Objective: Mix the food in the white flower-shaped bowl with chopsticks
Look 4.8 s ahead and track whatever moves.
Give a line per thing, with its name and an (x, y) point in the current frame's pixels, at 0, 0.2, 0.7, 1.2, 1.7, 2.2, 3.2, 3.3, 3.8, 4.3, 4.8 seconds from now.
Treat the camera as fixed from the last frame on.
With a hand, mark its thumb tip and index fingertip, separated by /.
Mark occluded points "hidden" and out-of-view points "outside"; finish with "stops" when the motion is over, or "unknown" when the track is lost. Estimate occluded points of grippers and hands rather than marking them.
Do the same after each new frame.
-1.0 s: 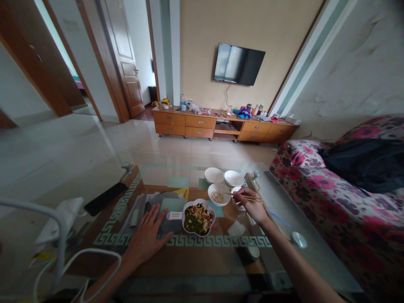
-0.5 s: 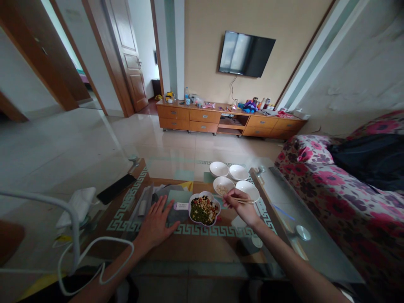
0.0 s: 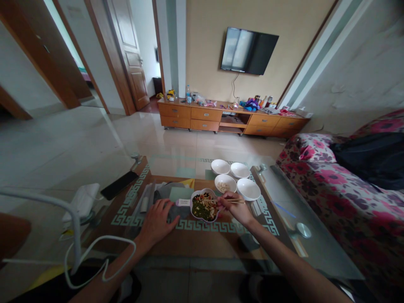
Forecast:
pair of wooden chopsticks: (227, 201) (226, 200) (225, 200) (246, 185) (223, 199) (222, 208) (221, 204) (226, 201) (246, 185) (231, 196) (228, 196)
right hand: (217, 197)/(222, 203) (217, 196)/(222, 202) (215, 197)/(221, 202) (240, 179)/(243, 185) (218, 197)/(221, 202) (214, 207)/(215, 210) (215, 202)/(216, 207) (218, 198)/(219, 203) (238, 182)/(239, 188) (224, 196)/(228, 201) (221, 191)/(224, 196)

